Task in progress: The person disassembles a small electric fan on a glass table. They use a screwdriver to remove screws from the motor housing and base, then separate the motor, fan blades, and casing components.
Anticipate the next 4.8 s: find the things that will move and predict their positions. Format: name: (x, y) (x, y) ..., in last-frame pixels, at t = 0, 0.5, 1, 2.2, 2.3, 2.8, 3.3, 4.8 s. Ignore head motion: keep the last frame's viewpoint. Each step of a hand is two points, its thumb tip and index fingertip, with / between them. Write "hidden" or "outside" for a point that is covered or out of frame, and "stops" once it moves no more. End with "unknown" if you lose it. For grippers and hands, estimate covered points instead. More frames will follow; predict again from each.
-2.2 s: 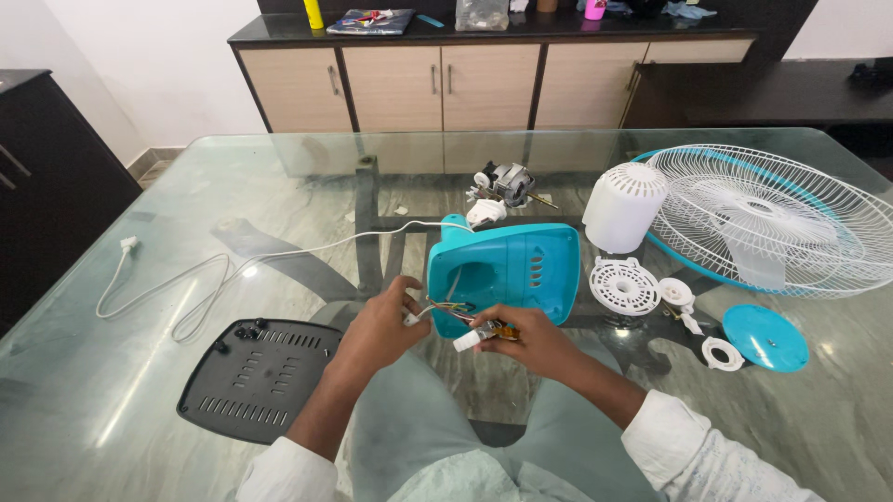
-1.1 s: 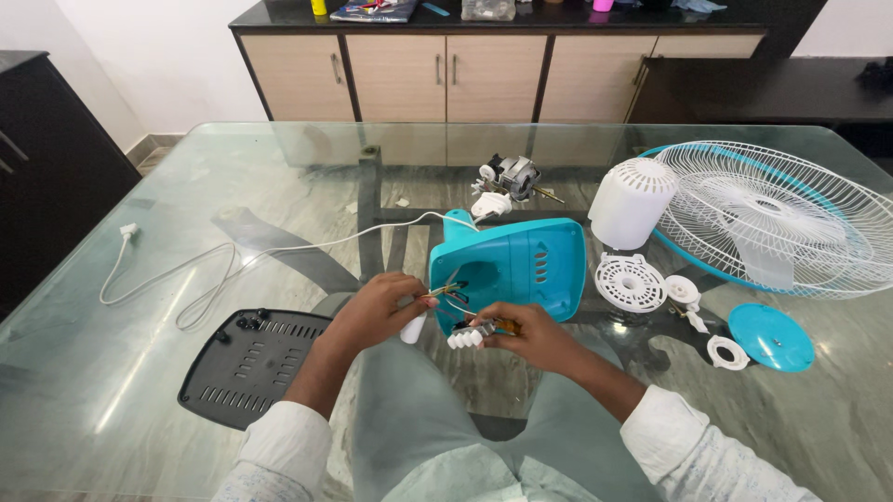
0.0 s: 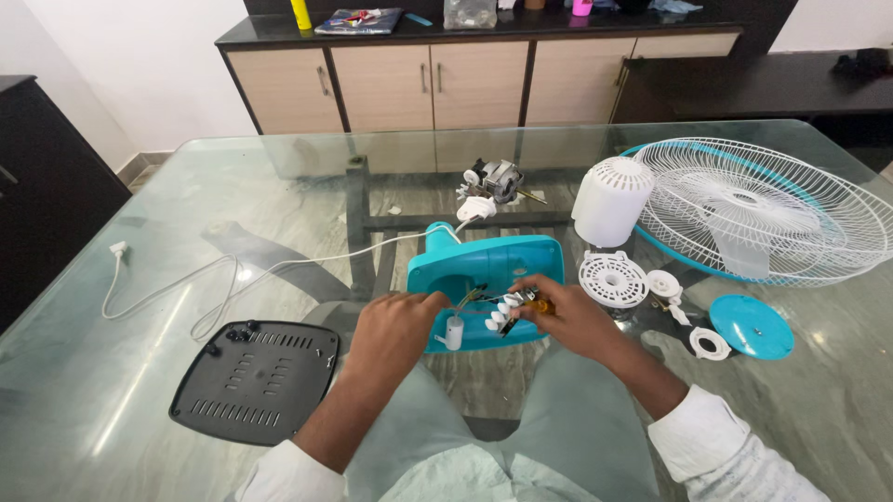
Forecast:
yellow-handled screwdriver: (533, 304) (553, 295) (544, 315) (564, 296) (565, 296) (559, 297) (561, 296) (574, 287)
black switch block with white buttons: (508, 311) (520, 305) (514, 299) (519, 298) (520, 296) (513, 299) (511, 297) (519, 296)
white power cord with plug: (233, 276) (240, 272) (240, 272) (240, 272) (240, 272) (240, 272) (240, 272) (300, 291)
left hand: (431, 316)/(443, 304) (509, 332)/(504, 308) (511, 298)/(511, 285) (516, 282)/(515, 274) (515, 279)/(515, 272) (510, 283)/(515, 273) (505, 290)/(504, 275) (398, 327)/(399, 315)
right hand: (515, 317)/(514, 297) (541, 300)/(523, 312) (531, 320)/(521, 324) (522, 324)/(557, 296) (521, 322)/(555, 296) (522, 316)/(549, 295) (520, 310)/(553, 294) (527, 309)/(559, 285)

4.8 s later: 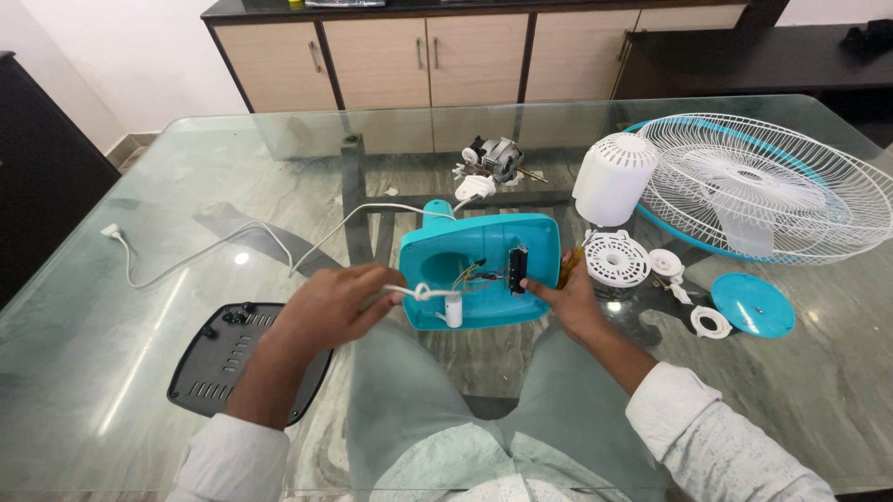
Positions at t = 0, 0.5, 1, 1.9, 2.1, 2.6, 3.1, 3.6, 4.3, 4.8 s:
teal fan base: (480, 268) (490, 263) (494, 259) (492, 267) (486, 269) (473, 270) (472, 261) (487, 185) (417, 262) (403, 262)
yellow-handled screwdriver: (572, 259) (578, 255) (579, 252) (580, 247) (577, 253) (570, 268) (565, 266) (590, 207) (505, 259) (585, 241)
black switch block with white buttons: (516, 269) (524, 263) (530, 260) (529, 269) (525, 273) (516, 280) (513, 277) (529, 209) (457, 267) (455, 269)
white power cord with plug: (292, 265) (296, 262) (290, 264) (334, 224) (335, 228) (332, 233) (336, 229) (337, 221) (314, 217) (305, 224)
left hand: (393, 300)/(394, 288) (381, 260)/(386, 261) (426, 292)/(426, 269) (382, 276)/(389, 268) (403, 256)/(405, 248) (421, 213)/(422, 211) (429, 203)/(420, 190) (437, 314)/(446, 287) (513, 299)/(524, 297) (508, 244)/(511, 206)
right hand: (525, 282)/(558, 257) (532, 276)/(562, 252) (539, 273)/(554, 245) (539, 284)/(555, 247) (536, 290)/(555, 249) (530, 299)/(547, 256) (528, 293)/(547, 254) (530, 224)/(557, 192) (475, 297)/(483, 270) (566, 235)/(565, 243)

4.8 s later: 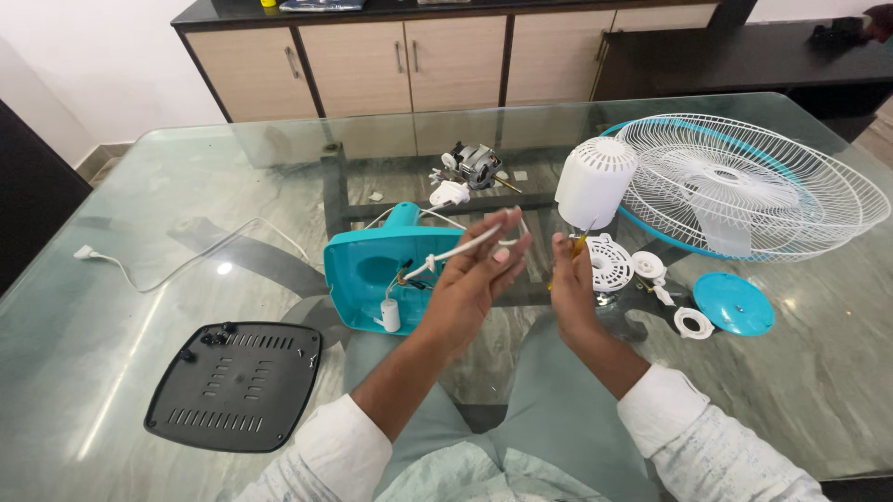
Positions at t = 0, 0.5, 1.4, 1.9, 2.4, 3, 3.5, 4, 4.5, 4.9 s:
teal fan base: (395, 276) (418, 278) (426, 273) (468, 268) (465, 264) (451, 271) (449, 282) (453, 277) (457, 272) (457, 268)
yellow-handled screwdriver: (576, 247) (499, 273) (517, 261) (554, 254) (551, 254) (540, 265) (541, 274) (542, 272) stops
black switch block with white buttons: (448, 279) (446, 281) (469, 274) (507, 268) (503, 266) (494, 277) (493, 289) (495, 283) (495, 275) (496, 272)
white power cord with plug: (293, 243) (261, 219) (274, 223) (287, 232) (284, 234) (291, 231) (295, 231) (281, 234) (266, 224) (247, 223)
left hand: (500, 255)/(502, 217) (282, 194)/(268, 178) (330, 236)/(334, 220) (359, 265)/(367, 253) (333, 224)/(348, 235) (336, 260)/(328, 242) (380, 220)/(385, 223) (230, 200)/(234, 197) (237, 219)/(190, 218) (478, 260)/(474, 240)
right hand: (557, 242)/(557, 249) (456, 305)/(488, 265) (477, 284)/(499, 257) (516, 277)/(532, 242) (511, 273)/(525, 242) (503, 289)/(520, 259) (505, 299)/(519, 269) (507, 294)/(522, 265) (505, 284)/(525, 254) (508, 281)/(527, 259)

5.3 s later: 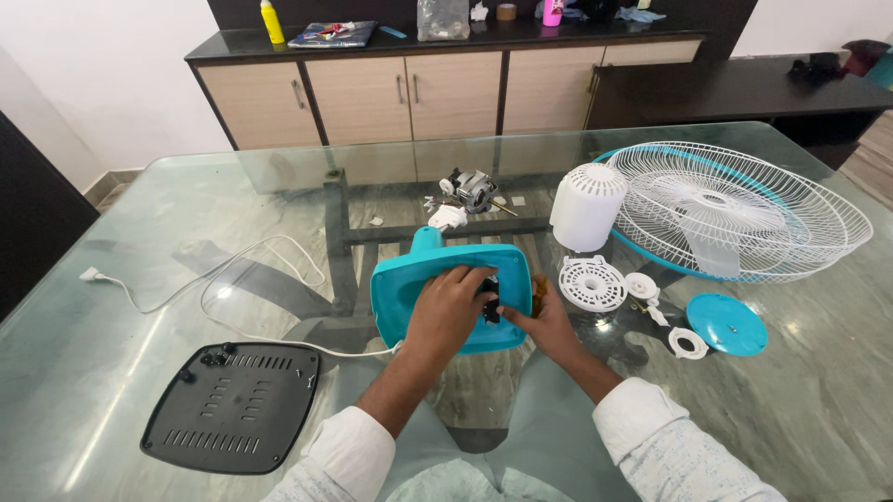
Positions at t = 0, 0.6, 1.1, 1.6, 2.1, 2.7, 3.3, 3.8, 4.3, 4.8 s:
yellow-handled screwdriver: (537, 291) (536, 294) (537, 292) (537, 290) (525, 260) (527, 272) (542, 269) (533, 263) (527, 298) (526, 292)
left hand: (491, 297)/(493, 270) (487, 303)/(490, 272) (484, 303)/(489, 259) (483, 297)/(462, 229) (480, 289)/(457, 229) stops
right hand: (503, 311)/(519, 287) (502, 311)/(515, 281) (504, 308)/(519, 288) (507, 300)/(522, 274) (493, 271)/(517, 236) (512, 277)/(522, 250) (534, 271)/(530, 263) (526, 273)/(535, 243) (519, 300)/(524, 280) (495, 294)/(517, 249)

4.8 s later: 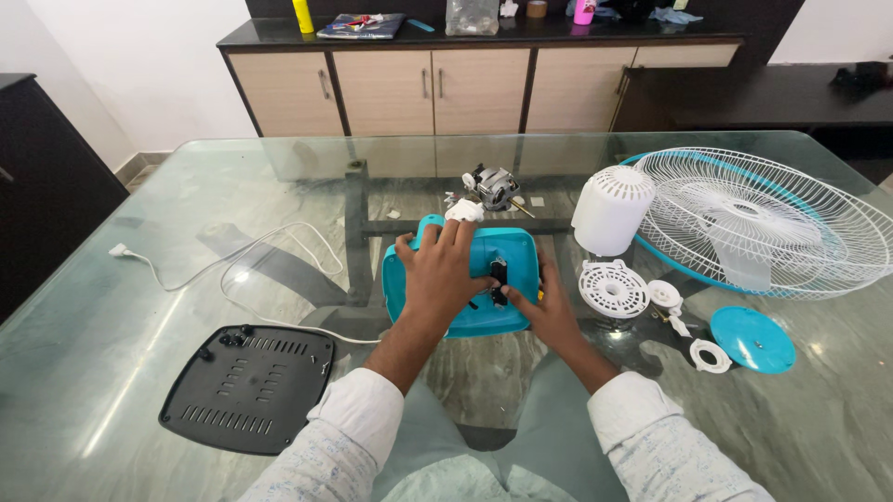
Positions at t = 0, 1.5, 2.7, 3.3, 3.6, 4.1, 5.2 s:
left hand: (491, 287)/(471, 226) (310, 368)/(318, 350) (496, 277)/(491, 252) (499, 272)/(495, 255) (490, 278)/(500, 261) (490, 275)/(506, 262) (496, 267)/(508, 257)
right hand: (507, 289)/(533, 245) (509, 289)/(535, 255) (507, 289)/(531, 257) (504, 289)/(530, 254) (505, 289)/(529, 253) (505, 288)/(530, 250) (532, 292)/(539, 270)

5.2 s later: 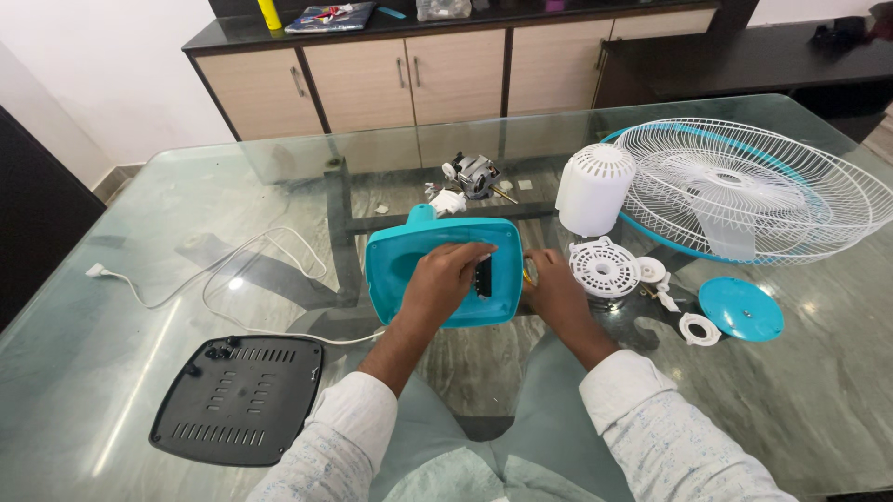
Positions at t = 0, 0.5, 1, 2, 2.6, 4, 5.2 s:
yellow-handled screwdriver: (527, 273) (529, 263) (553, 233) (524, 295) (518, 296) (490, 275) (485, 287)
right hand: (520, 279)/(525, 257) (534, 252)/(524, 244) (549, 239)/(561, 214) (503, 292)/(510, 274) (503, 298)/(504, 275) (488, 306)/(474, 292) (487, 324)/(478, 319)

